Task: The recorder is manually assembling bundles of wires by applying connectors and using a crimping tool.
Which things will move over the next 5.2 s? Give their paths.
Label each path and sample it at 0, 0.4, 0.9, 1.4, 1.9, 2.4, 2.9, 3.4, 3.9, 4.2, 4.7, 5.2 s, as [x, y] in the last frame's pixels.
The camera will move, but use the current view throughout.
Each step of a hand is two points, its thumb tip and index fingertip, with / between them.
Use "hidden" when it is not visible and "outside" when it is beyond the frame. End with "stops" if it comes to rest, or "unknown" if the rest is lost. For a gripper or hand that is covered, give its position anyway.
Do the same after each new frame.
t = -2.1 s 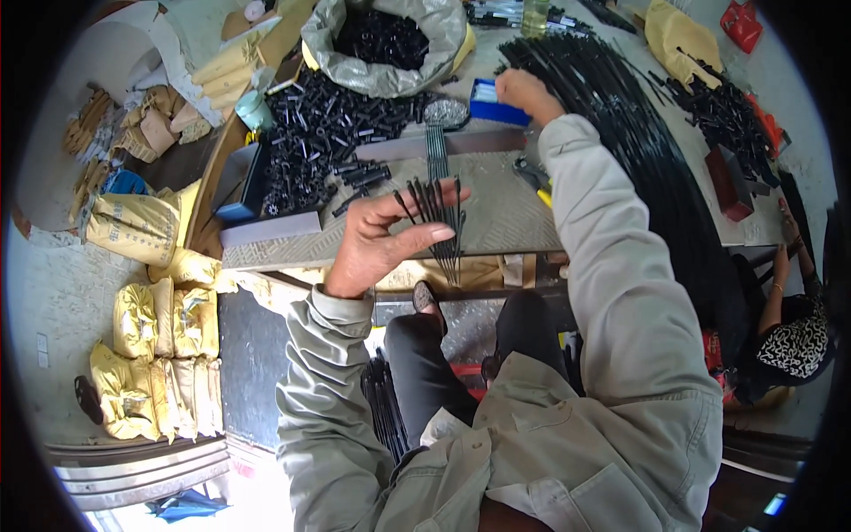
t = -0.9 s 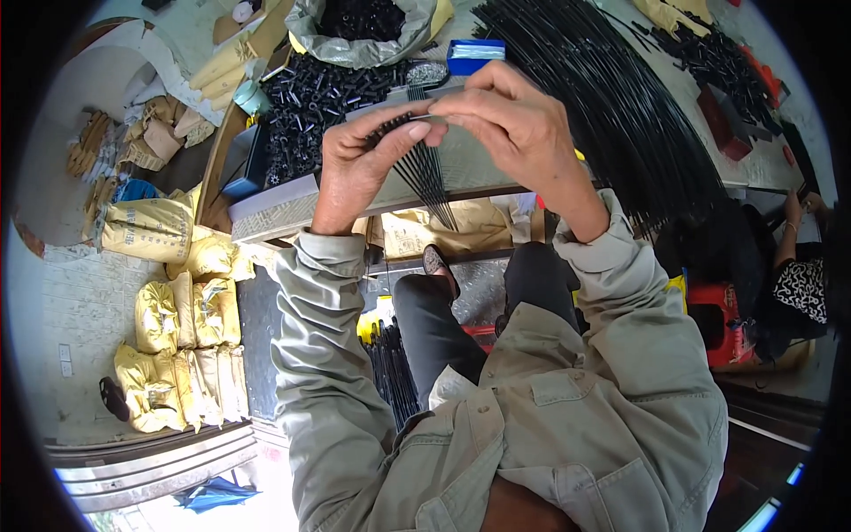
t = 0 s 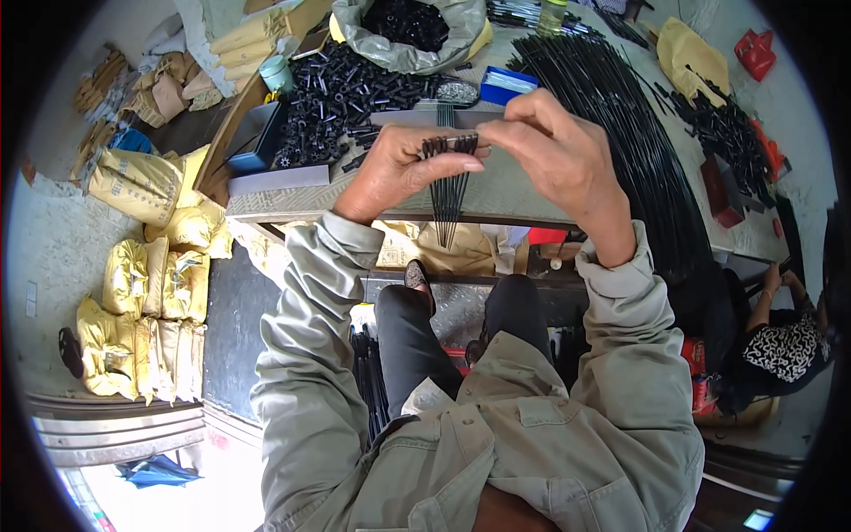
bundle of black metal ribs: [448, 186] [447, 202] [572, 288] [429, 248] [453, 282] [464, 344] [454, 331] [446, 329] [442, 347] [468, 358] [485, 360] [480, 371]
thin silver wire: [463, 136] hidden hidden hidden hidden [459, 329] [441, 267] [456, 264] [445, 262] [476, 275] [493, 285] [485, 288]
black plastic notched connector: hidden hidden hidden hidden hidden hidden hidden hidden [429, 208] [474, 255] [483, 268] [466, 287]
black plastic tube connector: hidden hidden hidden hidden hidden hidden hidden hidden [456, 184] [499, 235] [506, 238] [485, 253]
left hand: [474, 167]/[478, 151] [472, 204]/[477, 148] [498, 261]/[499, 216] [392, 225]/[373, 188] [458, 330]/[464, 311] [468, 339]/[486, 337] [448, 279]/[463, 279] [451, 277]/[466, 278] [448, 271]/[460, 276] [454, 281]/[467, 285] [479, 305]/[481, 301] [476, 308]/[470, 296]
right hand: [514, 141]/[496, 127] [460, 161]/[460, 137] [669, 417]/[678, 410] [519, 362]/[510, 336] [455, 355]/[452, 354] [476, 358]/[462, 348] [364, 163]/[361, 161] [383, 101]/[386, 92] [433, 202]/[437, 190] [476, 253]/[469, 247] [482, 254]/[472, 250] [464, 272]/[459, 267]

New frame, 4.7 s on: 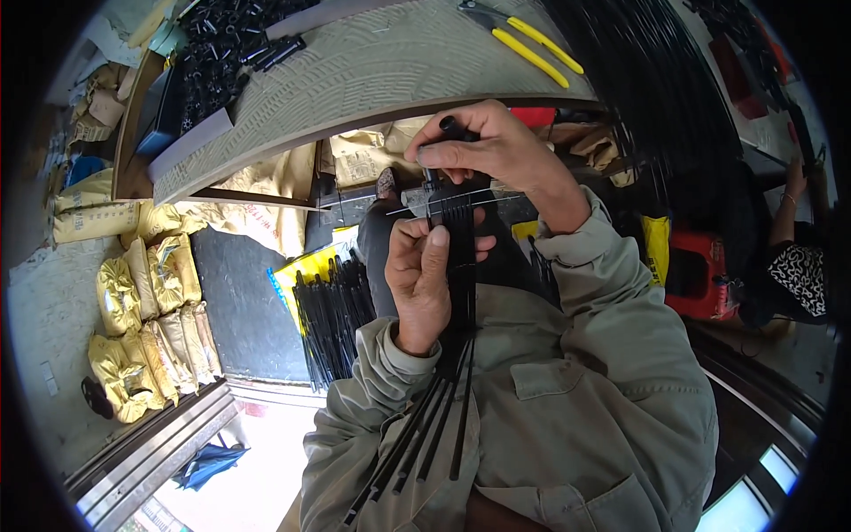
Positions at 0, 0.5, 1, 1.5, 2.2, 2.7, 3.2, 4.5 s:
bundle of black metal ribs: [456, 306] [451, 323] [455, 319] [441, 324] [439, 318] [444, 318] [445, 324] [434, 324]
thin silver wire: [452, 198] [440, 205] [447, 210] [418, 206] [417, 210] [408, 217] [405, 226] [398, 225]
black plastic notched connector: [431, 178] [411, 211] [414, 218] [383, 200] [384, 210] [370, 220] [369, 226] [393, 208]
black plastic tube connector: [456, 129] [429, 156] [425, 160] [487, 204] [452, 222] [442, 243] [442, 247] [375, 171]
left hand: [436, 231]/[439, 224] [431, 237]/[423, 220] [430, 240]/[418, 221] [402, 238]/[387, 216] [394, 245]/[373, 222] [379, 251]/[367, 230] [374, 252]/[369, 223] [411, 237]/[403, 214]
right hand: [422, 159]/[411, 156] [401, 191]/[396, 184] [403, 205]/[397, 193] [460, 183]/[434, 182] [411, 242]/[411, 228] [401, 250]/[406, 246] [403, 255]/[406, 252] [387, 208]/[335, 157]

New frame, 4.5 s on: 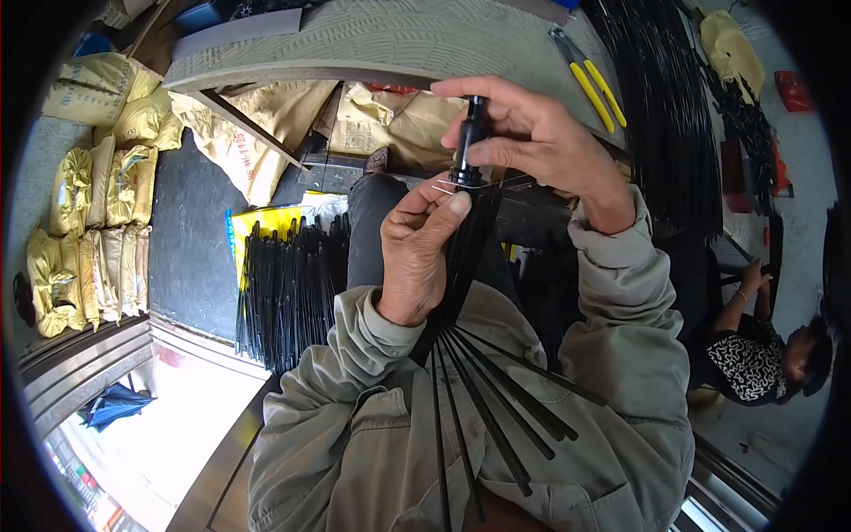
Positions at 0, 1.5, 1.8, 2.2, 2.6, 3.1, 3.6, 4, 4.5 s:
bundle of black metal ribs: [455, 293] [458, 303] [452, 307] [462, 298] [407, 236] [311, 248] [313, 258] [302, 247] [306, 253]
thin silver wire: [452, 185] [424, 189] [422, 190] [426, 186] [492, 205] [388, 219] [360, 219] [365, 230] [357, 225]
black plastic notched connector: [464, 165] [393, 175] [379, 181] [397, 185] [474, 189] [341, 204] [332, 214] [321, 223] [330, 225]
black plastic tube connector: [473, 124] [382, 131] [365, 136] [381, 135] [464, 130] [304, 172] [294, 185] [282, 196] [292, 196]
left hand: [463, 201]/[458, 177] [391, 204]/[414, 175] [372, 201]/[396, 169] [381, 208]/[410, 171] [453, 320]/[472, 185] [344, 232]/[316, 195] [345, 252]/[329, 212] [318, 241]/[315, 209] [336, 256]/[324, 215]
right hand: [471, 160]/[437, 94] [431, 212]/[431, 209] [426, 220]/[418, 206] [418, 223]/[405, 215] [425, 236]/[422, 208] [370, 252]/[372, 227] [356, 252]/[359, 233] [356, 267]/[366, 246] [358, 261]/[363, 238]

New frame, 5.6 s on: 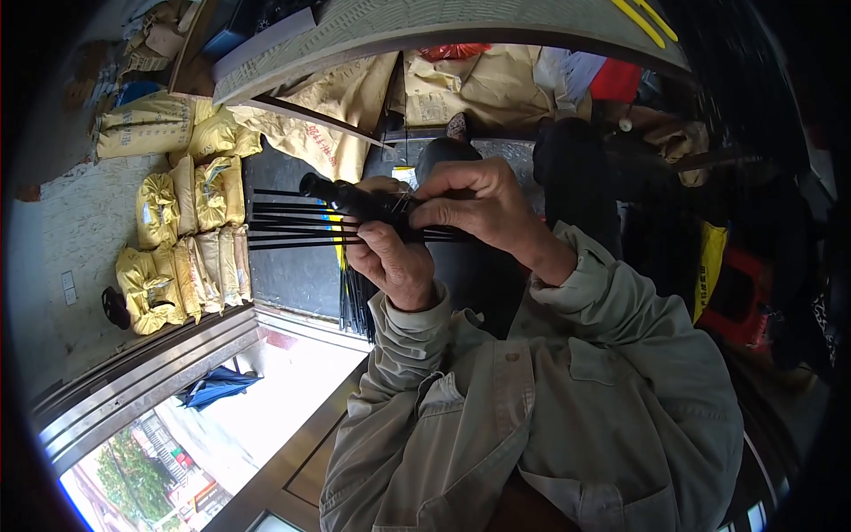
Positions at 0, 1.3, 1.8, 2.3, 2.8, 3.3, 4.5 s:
bundle of black metal ribs: [352, 223] [393, 206] [455, 140] [415, 165] [427, 186] [457, 185] [461, 267]
thin silver wire: [403, 202] [446, 189] [456, 189] [468, 189] [480, 189] hidden hidden
black plastic notched connector: [376, 207] [424, 189] [477, 145] [431, 173] [455, 189] [481, 181] [495, 246]
black plastic tube connector: [331, 192] [388, 183] [474, 123] [426, 158] [454, 168] [488, 161] [480, 243]
yellow-handled crimping pliers: [638, 15] [638, 15] outside [611, 2] [575, 116] [583, 171] [593, 240]
left hand: [357, 231]/[382, 187] [462, 188]/[443, 172] [489, 158]/[480, 151] [456, 183]/[442, 162] [477, 193]/[462, 174] [491, 196]/[477, 151] [528, 297]/[533, 220]
right hand: [416, 222]/[416, 207] [448, 199]/[441, 175] outside [590, 17]/[595, 27] [561, 89]/[533, 77] [593, 150]/[586, 150] [626, 229]/[615, 191]

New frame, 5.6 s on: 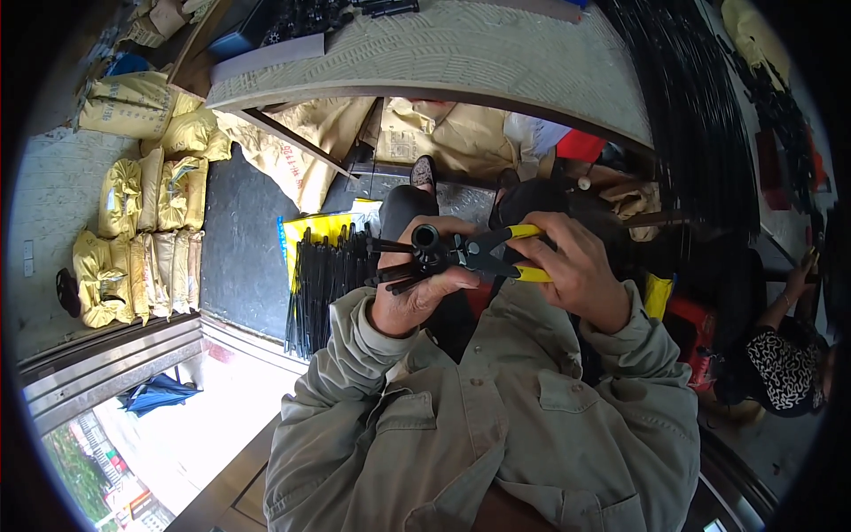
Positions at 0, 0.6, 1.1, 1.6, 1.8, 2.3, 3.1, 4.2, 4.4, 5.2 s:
bundle of black metal ribs: [406, 266] [348, 279] [348, 272] [349, 276] [347, 273] [348, 276] [345, 285] [347, 264] [347, 233] [334, 220]
black plastic notched connector: [432, 255] [379, 266] [378, 252] [377, 261] [376, 256] [384, 261] [386, 269] [391, 251] [399, 234] [367, 208]
black plastic tube connector: [425, 239] [343, 261] [340, 241] [341, 254] [340, 248] [344, 253] [349, 260] [371, 233] [394, 202] [344, 182]
yellow-handled crimping pliers: [503, 253] [491, 203] [477, 223] [472, 201] [495, 221] [480, 259] [488, 262] [484, 254] [498, 274] [471, 233]
left hand: [480, 301]/[464, 229] [441, 264]/[385, 181] [433, 252]/[344, 187] [428, 261]/[377, 176] [424, 257]/[375, 174] [433, 272]/[410, 189] [436, 305]/[427, 239] [373, 279]/[412, 220] [352, 259]/[446, 215] [338, 230]/[394, 204]
right hand: [534, 262]/[522, 240] [473, 262]/[473, 215] [417, 270]/[437, 252] [475, 247]/[472, 226] [512, 203]/[499, 178] [506, 268]/[504, 243] [525, 284]/[509, 246] [525, 268]/[514, 248] [530, 322]/[523, 320] [495, 262]/[493, 244]

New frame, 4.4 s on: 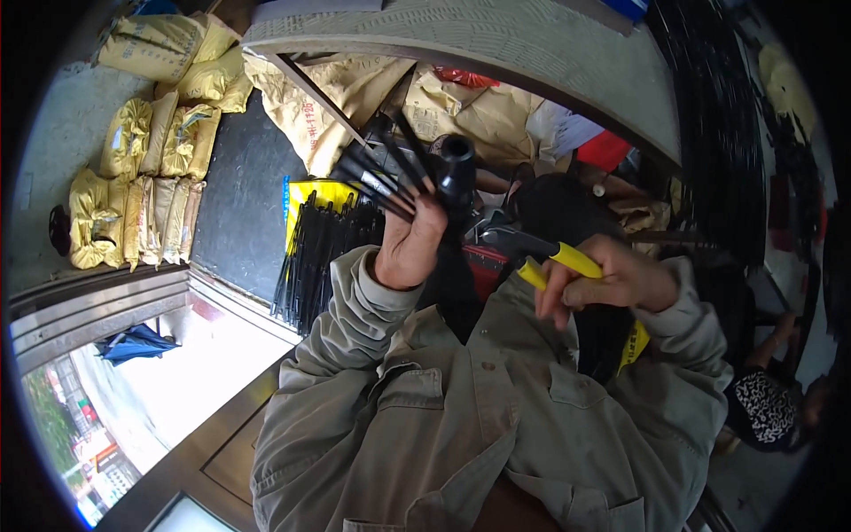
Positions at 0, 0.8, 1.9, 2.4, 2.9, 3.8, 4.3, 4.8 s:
bundle of black metal ribs: [399, 180] [383, 166] [403, 165] [385, 159] [408, 166] [445, 241] [442, 239] [433, 246]
black plastic notched connector: [455, 190] [421, 160] [432, 164] [407, 147] [469, 159] [506, 243] [501, 235] [490, 241]
black plastic tube connector: [456, 157] [402, 129] [425, 153] [395, 136] [463, 140] [504, 221] [499, 215] [489, 221]
yellow-handled crimping pliers: [535, 254] [518, 207] outside outside [604, 127] [620, 198] [602, 181] [598, 186]
left hand: [413, 202]/[496, 185] [392, 173]/[444, 164] [414, 158]/[459, 163] [387, 144]/[432, 142] [442, 153]/[489, 152] [503, 266]/[527, 216] [499, 260]/[520, 215] [492, 252]/[506, 203]
right hand: [561, 307]/[550, 305] [538, 239]/[535, 222] outside outside [509, 184]/[515, 154] [540, 254]/[543, 235] [538, 248]/[541, 229] [514, 248]/[517, 228]

